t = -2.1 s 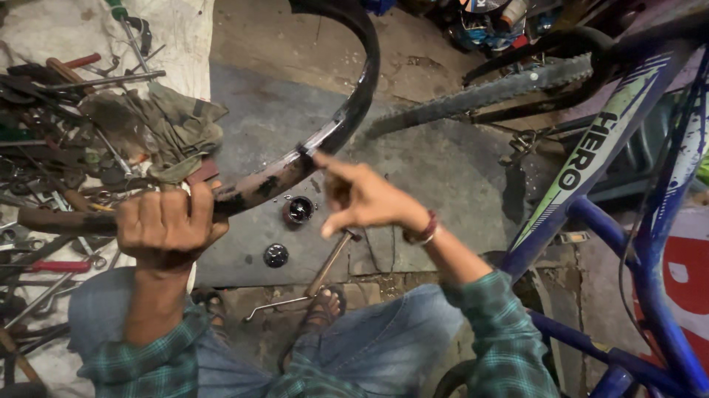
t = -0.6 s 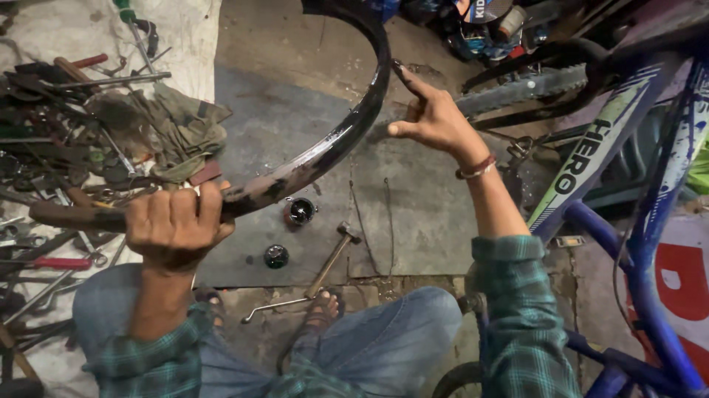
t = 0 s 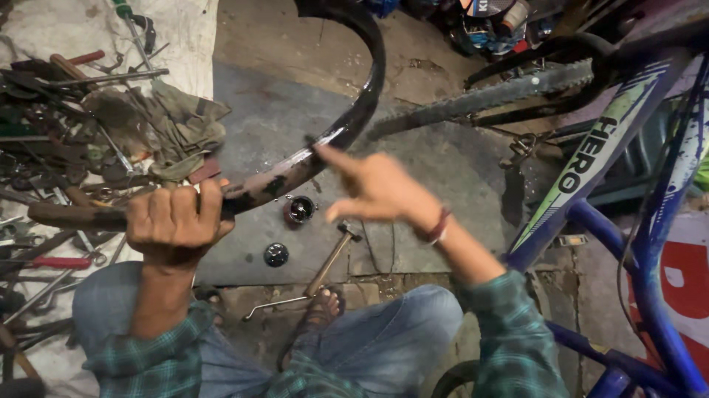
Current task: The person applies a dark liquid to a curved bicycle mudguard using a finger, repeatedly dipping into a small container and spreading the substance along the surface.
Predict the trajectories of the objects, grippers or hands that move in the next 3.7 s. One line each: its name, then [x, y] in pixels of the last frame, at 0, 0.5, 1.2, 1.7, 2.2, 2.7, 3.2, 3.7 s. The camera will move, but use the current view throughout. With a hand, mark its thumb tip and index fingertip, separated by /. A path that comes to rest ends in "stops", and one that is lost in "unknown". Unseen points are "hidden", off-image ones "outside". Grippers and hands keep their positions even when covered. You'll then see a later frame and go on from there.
left hand: [218, 184]/[200, 189] [218, 181]/[204, 186] [216, 177]/[206, 183] [217, 174]/[205, 184] [225, 177]/[208, 186] [214, 184]/[199, 195] [194, 183]/[176, 189] [204, 177]/[184, 180]
right hand: [333, 219]/[322, 146] [332, 186]/[343, 123] [293, 235]/[301, 159] [303, 205]/[321, 155] [292, 209]/[322, 140] [383, 203]/[404, 159] [385, 141]/[405, 73] [319, 198]/[312, 137]

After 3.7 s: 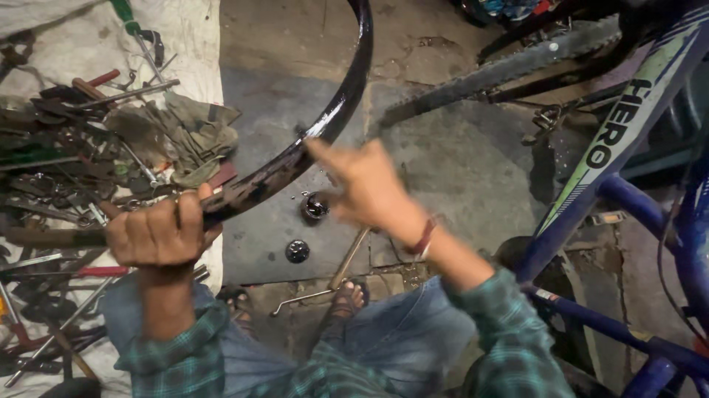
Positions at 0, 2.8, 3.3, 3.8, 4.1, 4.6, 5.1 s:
curved black bicycle mudguard: [297, 158] hidden hidden hidden [290, 136] [291, 143] [287, 145]

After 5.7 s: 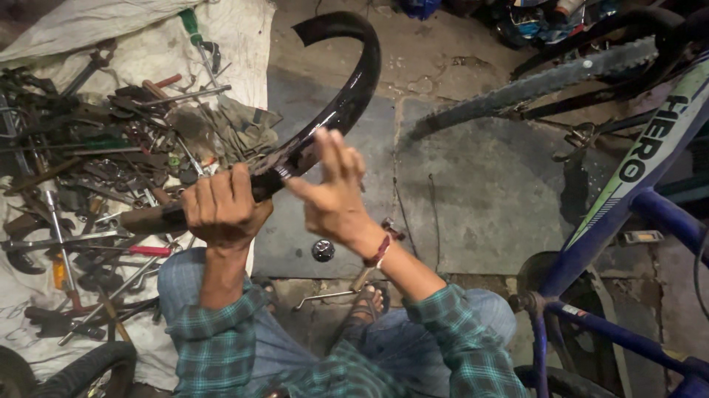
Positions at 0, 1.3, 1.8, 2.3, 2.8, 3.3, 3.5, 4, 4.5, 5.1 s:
curved black bicycle mudguard: [308, 144] [306, 151] [306, 153] [299, 153] [293, 160] [295, 157] [303, 153] [306, 149] [315, 144] [308, 136]
left hand: [252, 172]/[238, 169] [245, 176]/[239, 174] [249, 177]/[243, 173] [250, 175]/[239, 173] [251, 174]/[239, 174] [251, 174]/[240, 172] [254, 181]/[232, 175] [265, 179]/[233, 167] [263, 174]/[233, 162] [269, 161]/[217, 159]
right hand: [322, 184]/[295, 170] [350, 152]/[326, 141] [333, 158]/[312, 149] [317, 183]/[286, 172] [311, 184]/[279, 171] [312, 180]/[279, 162] [395, 140]/[373, 107] [320, 189]/[296, 177] [333, 185]/[305, 166] [327, 182]/[306, 180]

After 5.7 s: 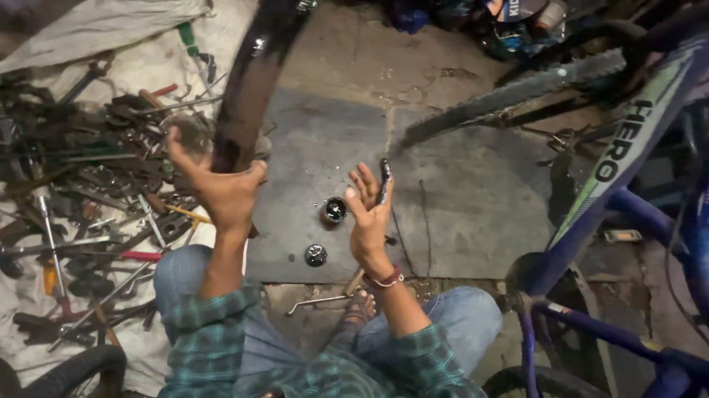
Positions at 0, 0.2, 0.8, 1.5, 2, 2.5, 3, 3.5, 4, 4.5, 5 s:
curved black bicycle mudguard: [250, 83] [221, 59] [145, 47] [68, 80] [141, 141] [167, 139] [185, 129] [265, 95] [320, 119] [319, 122] [315, 116]
left hand: [262, 156]/[174, 126] [243, 159]/[143, 131] [231, 165]/[189, 141] [206, 161]/[159, 144] [209, 189]/[163, 156] [224, 191]/[189, 153] [234, 188]/[202, 156] [253, 180]/[229, 160] [270, 188]/[256, 170] [275, 189]/[261, 173] [278, 190]/[262, 173]
right hand: [351, 194]/[382, 164] [356, 205]/[384, 178] [357, 221]/[384, 197] [353, 226]/[384, 205] [339, 237]/[335, 221] [331, 237]/[332, 222] [336, 238]/[334, 228] [345, 220]/[341, 201] [337, 128]/[347, 77] [334, 131]/[349, 77] [314, 175]/[318, 119]

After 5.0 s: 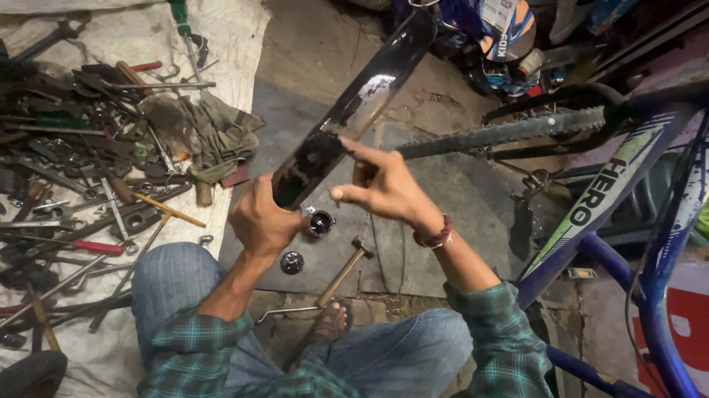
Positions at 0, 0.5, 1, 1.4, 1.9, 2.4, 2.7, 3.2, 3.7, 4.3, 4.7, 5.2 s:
curved black bicycle mudguard: [341, 125] [349, 130] [350, 131] [349, 130] [353, 130] [358, 131] [357, 133] [358, 132] [358, 128] [364, 139] [368, 143] [362, 143]
left hand: [290, 196]/[277, 176] [294, 196]/[280, 175] [292, 198]/[280, 174] [299, 198]/[281, 176] [295, 201]/[282, 175] [295, 198]/[283, 179] [299, 200]/[285, 178] [306, 199]/[287, 179] [297, 196]/[286, 179] stops
right hand: [338, 187]/[347, 129] [357, 162]/[367, 108] [373, 145]/[387, 94] [346, 193]/[351, 139] [352, 200]/[358, 146] [382, 151]/[397, 103] [375, 168]/[388, 123] [343, 207]/[351, 174] [351, 198]/[371, 171] [401, 143]/[420, 92] [378, 169]/[391, 115] [375, 166]/[392, 116]

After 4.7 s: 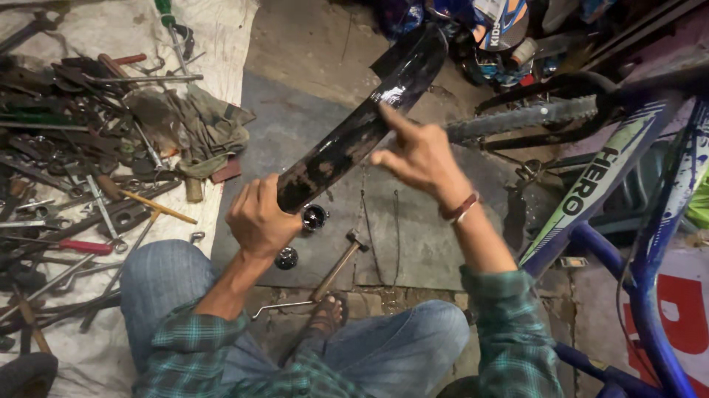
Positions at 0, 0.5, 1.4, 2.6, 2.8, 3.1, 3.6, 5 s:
curved black bicycle mudguard: [357, 134] [351, 134] [352, 126] [344, 124] [340, 125] [343, 124] [342, 126] [347, 118]
right hand: [368, 161]/[380, 105] [364, 158]/[381, 105] [375, 152]/[387, 100] [348, 175]/[362, 119] [339, 206]/[339, 155] [354, 176]/[366, 134] [335, 194]/[346, 154] [369, 147]/[393, 101]

